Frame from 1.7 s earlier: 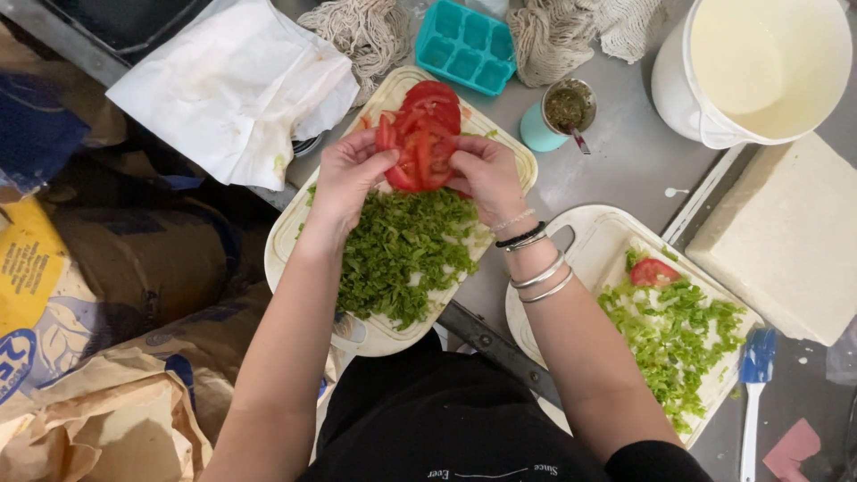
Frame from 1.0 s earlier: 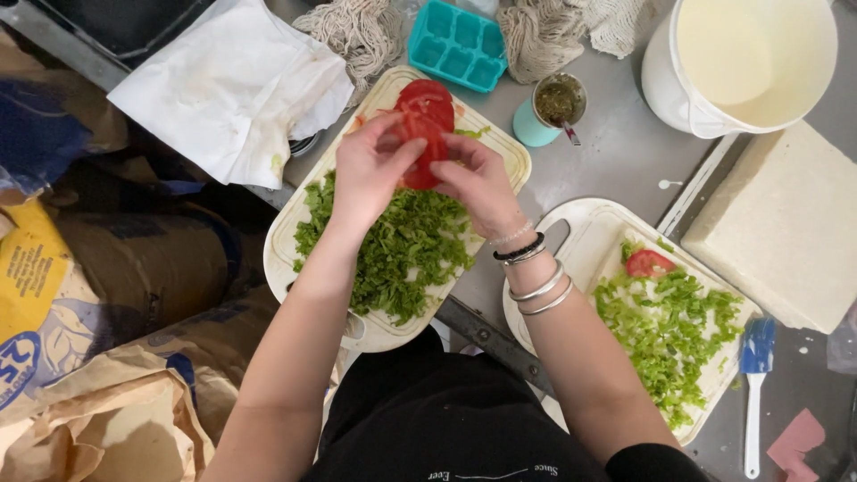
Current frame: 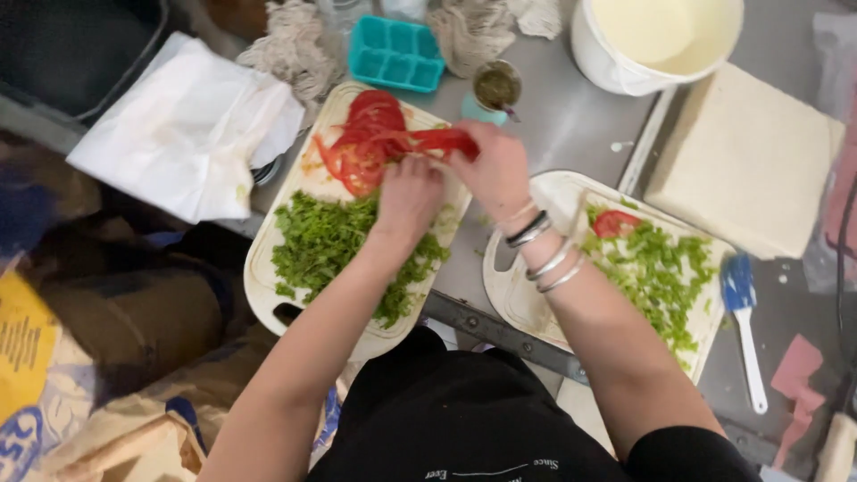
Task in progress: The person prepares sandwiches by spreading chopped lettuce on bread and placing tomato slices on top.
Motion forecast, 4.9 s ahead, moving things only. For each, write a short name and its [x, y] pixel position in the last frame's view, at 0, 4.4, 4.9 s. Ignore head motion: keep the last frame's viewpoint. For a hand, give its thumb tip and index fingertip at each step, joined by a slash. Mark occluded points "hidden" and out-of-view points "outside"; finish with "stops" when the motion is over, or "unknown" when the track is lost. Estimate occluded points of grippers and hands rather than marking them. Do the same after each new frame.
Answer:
right hand: [457, 153]/[451, 129] outside unknown

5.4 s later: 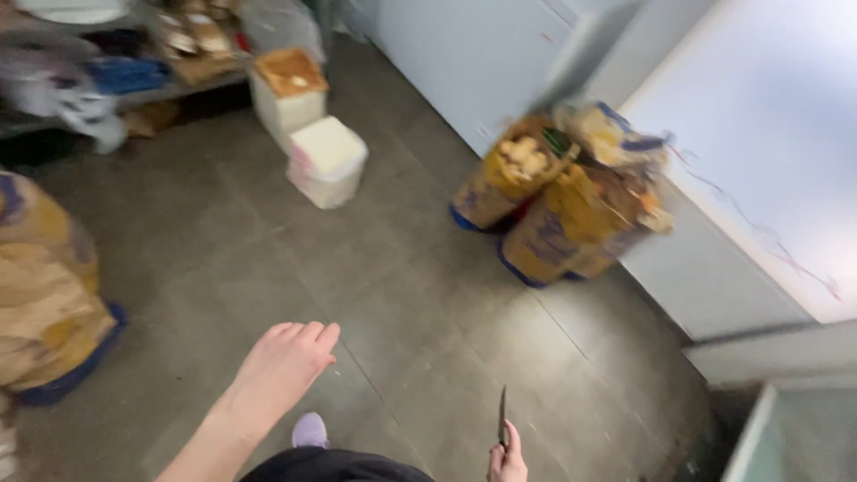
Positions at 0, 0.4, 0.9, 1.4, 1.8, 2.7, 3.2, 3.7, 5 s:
small black-handled knife: [502, 418] [355, 237] [132, 17] outside outside outside outside outside outside
left hand: [331, 363]/[320, 352] [178, 269]/[159, 247] [12, 150]/outside outside outside outside outside outside outside
right hand: [479, 431]/[484, 403] [365, 255]/[361, 237] [153, 30]/[144, 23] outside outside outside outside outside outside

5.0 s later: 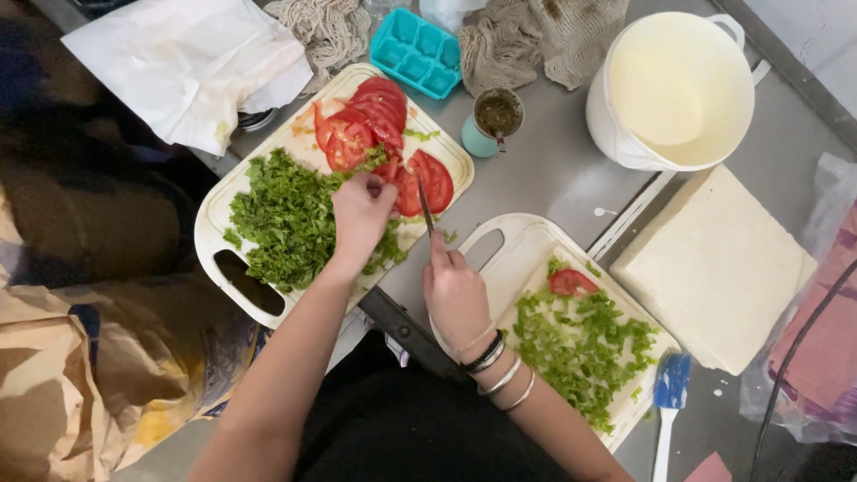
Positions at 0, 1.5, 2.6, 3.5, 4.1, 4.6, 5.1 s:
small black-handled knife: [427, 214] [416, 217] [466, 218] [472, 227] [455, 241] [488, 232] [484, 234]
left hand: [397, 192]/[395, 191] [404, 196]/[398, 194] [428, 184]/[421, 179] [420, 178]/[408, 167] [443, 180]/[425, 175] [457, 190]/[432, 167] [437, 190]/[428, 180]
right hand: [432, 265]/[434, 231] [420, 254]/[417, 217] [474, 251]/[471, 225] [480, 260]/[473, 232] [464, 267]/[455, 242] [500, 265]/[494, 239] [496, 269]/[489, 243]

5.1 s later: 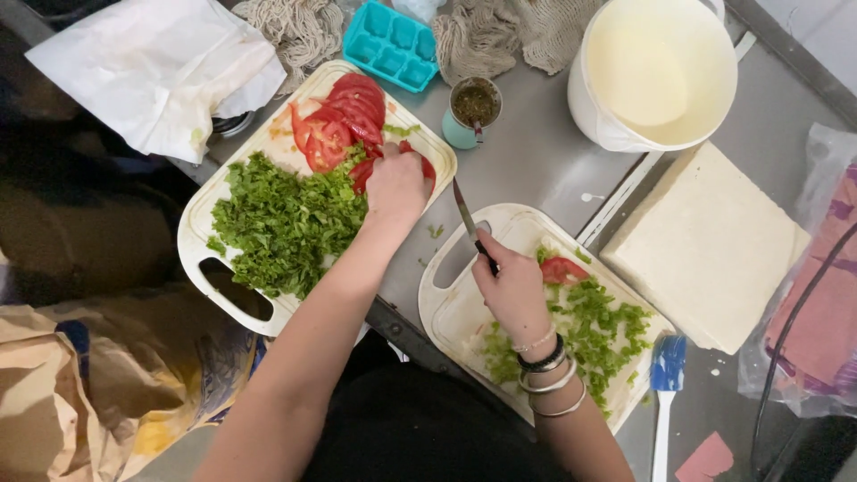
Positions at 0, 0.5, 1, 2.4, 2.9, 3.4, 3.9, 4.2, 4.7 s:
small black-handled knife: [470, 225] [432, 218] [407, 200] [469, 225] [449, 214] [423, 204] [406, 193] [405, 188] [407, 211]
small bunch of tomato slices: [420, 166] [407, 171] [404, 172] [392, 167] [422, 166] [403, 175] stops
left hand: [423, 183]/[413, 173] [390, 169]/[385, 170] [398, 168]/[389, 170] [430, 179]/[422, 168] [423, 176]/[417, 167] [395, 172]/[389, 159] [397, 172]/[401, 173] stops
right hand: [483, 259]/[476, 233] [444, 256]/[439, 228] [414, 242]/[415, 211] [473, 260]/[470, 234] [456, 252]/[454, 221] [431, 246]/[431, 215] [406, 230]/[411, 196] [410, 230]/[413, 198] [408, 242]/[410, 207]

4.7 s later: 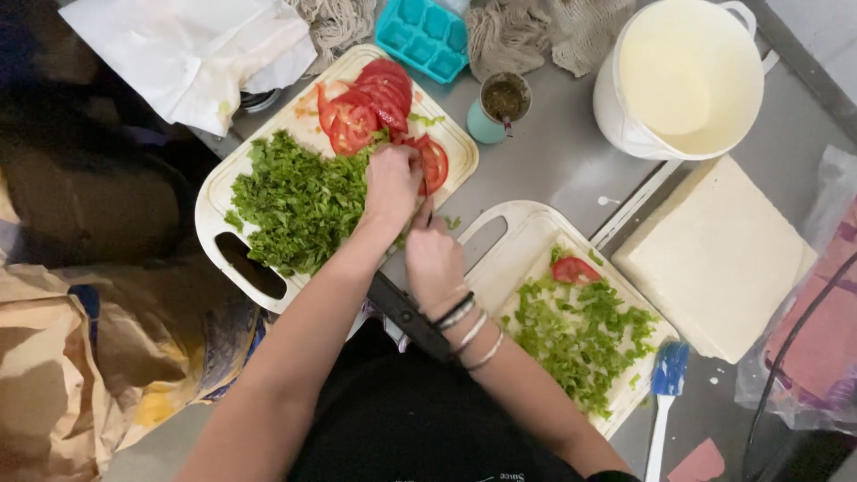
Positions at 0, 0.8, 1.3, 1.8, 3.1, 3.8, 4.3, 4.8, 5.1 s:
small black-handled knife: [428, 201] [429, 216] [452, 208] [430, 169] [483, 174] [511, 215] stops
small bunch of tomato slices: [430, 163] [430, 167] [439, 163] [439, 163] [438, 161] [388, 131] [448, 162] [648, 356] [560, 368]
left hand: [414, 164]/[419, 165] [409, 162]/[407, 157] [410, 160]/[404, 155] [413, 156]/[408, 153] [436, 165]/[436, 147] [414, 115]/[416, 113] [468, 136]/[473, 134] [646, 334]/[646, 324] [561, 357]/[561, 344]
right hand: [426, 232]/[430, 198] [436, 256]/[433, 224] [457, 258]/[459, 221] [442, 222]/[439, 185] [481, 203]/[483, 181] [396, 166]/[394, 137] [428, 200]/[435, 185] [625, 386]/[632, 362] [549, 387]/[558, 361]

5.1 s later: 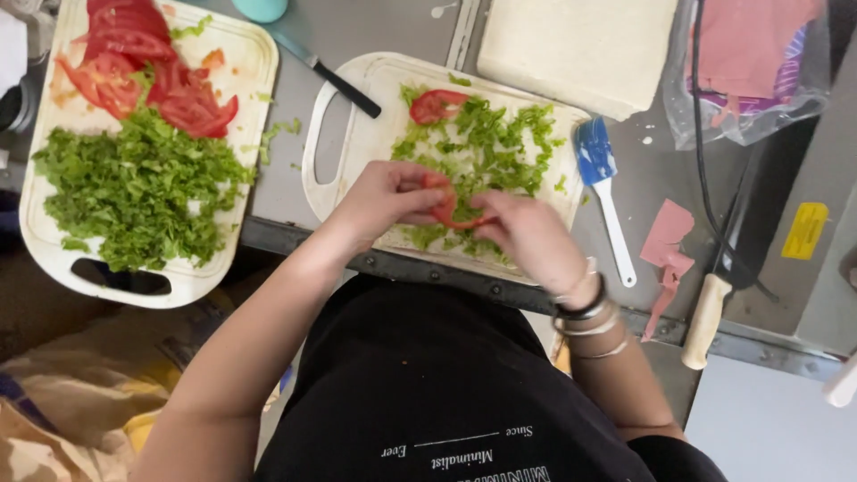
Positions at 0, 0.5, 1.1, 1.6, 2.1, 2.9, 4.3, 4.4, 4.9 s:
small bunch of tomato slices: [453, 208] [457, 233] [451, 230] [454, 228] [454, 228] [443, 224] stops
half tomato slice: hidden hidden hidden hidden hidden hidden [347, 120] [388, 133] [472, 107]
half tomato slice: hidden hidden hidden hidden hidden hidden [364, 102] [410, 118] [565, 143]
left hand: [449, 196]/[451, 185] [414, 217]/[415, 196] [402, 231]/[408, 218] [378, 206]/[380, 187] [393, 197]/[390, 193] [306, 160]/[309, 135] [352, 110]/[358, 103] [400, 124]/[406, 117] [476, 94]/[479, 97]
right hand: [473, 234]/[470, 205] [504, 233]/[507, 209] [500, 242]/[499, 230] [493, 246]/[492, 233] [490, 243]/[490, 229] [414, 198]/[412, 186] [328, 142]/[355, 104] [393, 146]/[411, 122] [590, 138]/[587, 130]

